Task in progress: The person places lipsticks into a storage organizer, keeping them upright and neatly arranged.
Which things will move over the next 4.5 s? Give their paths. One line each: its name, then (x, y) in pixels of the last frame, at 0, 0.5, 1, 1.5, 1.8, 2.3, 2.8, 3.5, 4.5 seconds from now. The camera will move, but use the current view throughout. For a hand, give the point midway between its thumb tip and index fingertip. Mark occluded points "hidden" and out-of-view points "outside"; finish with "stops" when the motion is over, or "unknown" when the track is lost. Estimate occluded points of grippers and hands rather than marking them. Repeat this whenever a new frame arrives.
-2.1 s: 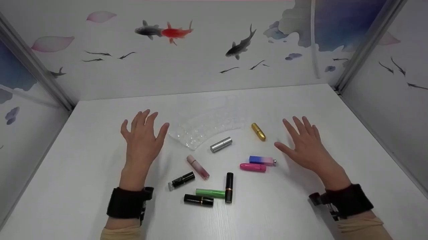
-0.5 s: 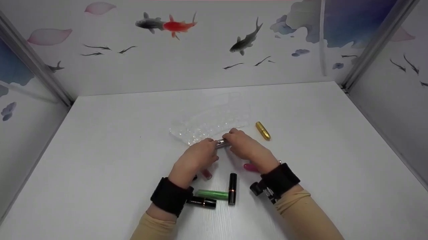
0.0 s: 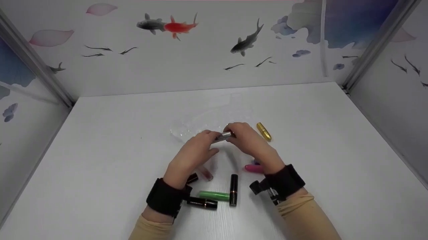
silver lipstick: hidden (217, 129) (217, 125) (206, 129) (199, 131) (196, 132) (195, 133) stops

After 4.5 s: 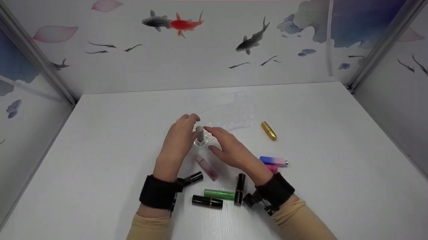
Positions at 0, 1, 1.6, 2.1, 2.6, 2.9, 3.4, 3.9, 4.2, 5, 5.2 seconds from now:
dusty pink lip gloss tube: (207, 167) (206, 166) (206, 167) (207, 163) (212, 140) (211, 126) (204, 124) (195, 119) (194, 119) (193, 126) (193, 126)
left hand: (203, 128) (204, 158) (204, 159) (203, 161) (212, 140) (211, 121) (208, 116) (201, 112) (200, 113) (198, 118) (199, 120)
right hand: (210, 138) (215, 170) (217, 173) (222, 164) (224, 145) (219, 134) (211, 127) (207, 124) (205, 125) (204, 133) (204, 133)

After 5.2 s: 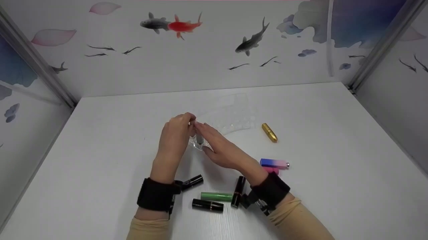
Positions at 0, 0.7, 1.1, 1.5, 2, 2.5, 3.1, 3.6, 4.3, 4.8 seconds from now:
black lipstick with gold band: (238, 191) (238, 191) (238, 191) (238, 191) (238, 191) (238, 191) (240, 192) (239, 192) (239, 171) (236, 147)
left hand: (198, 122) (197, 123) (196, 122) (195, 121) (207, 123) (232, 171) (240, 192) (240, 192) (239, 171) (239, 144)
right hand: (204, 136) (204, 137) (204, 136) (209, 134) (230, 145) (252, 172) (251, 178) (251, 179) (246, 164) (241, 142)

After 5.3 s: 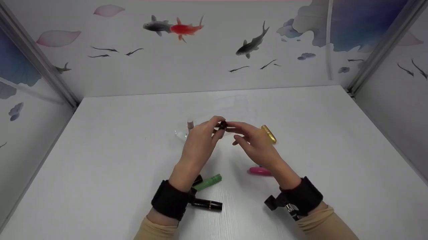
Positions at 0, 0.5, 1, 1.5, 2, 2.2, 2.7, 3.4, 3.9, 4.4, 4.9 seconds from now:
black lipstick with gold band: (221, 129) (215, 128) (208, 127) (207, 130) stops
left hand: (228, 127) (221, 126) (214, 125) (211, 127) stops
right hand: (232, 132) (226, 134) (218, 132) (216, 133) stops

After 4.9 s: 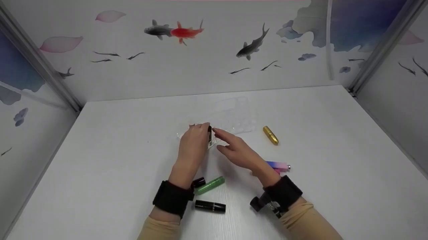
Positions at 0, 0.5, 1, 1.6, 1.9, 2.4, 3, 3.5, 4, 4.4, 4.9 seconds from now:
green lip balm tube: (211, 185) (211, 185) (211, 185) (211, 186) (216, 177) (223, 153) (224, 139) (218, 128) (207, 122) (202, 124) (201, 126)
left hand: (211, 130) (217, 132) (211, 171) (211, 188) (214, 181) (223, 155) (224, 134) (219, 125) (210, 121) (206, 120) (204, 122)
right hand: (218, 139) (225, 149) (226, 172) (226, 178) (230, 172) (238, 155) (233, 151) (226, 136) (219, 133) (213, 134) (210, 133)

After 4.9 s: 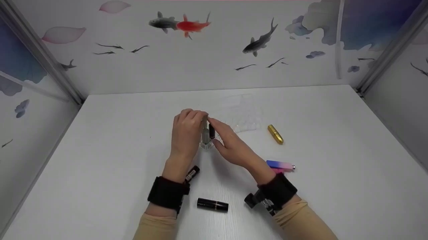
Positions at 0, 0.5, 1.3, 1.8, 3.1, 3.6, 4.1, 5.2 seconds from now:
black lipstick with clear silver end: (191, 175) (191, 175) (191, 175) (191, 175) (191, 175) (188, 175) (207, 151) (223, 125)
left hand: (208, 118) (209, 121) (209, 123) (208, 121) (188, 169) (189, 176) (208, 151) (227, 121)
right hand: (214, 130) (214, 132) (215, 133) (215, 132) (202, 165) (204, 169) (211, 152) (227, 124)

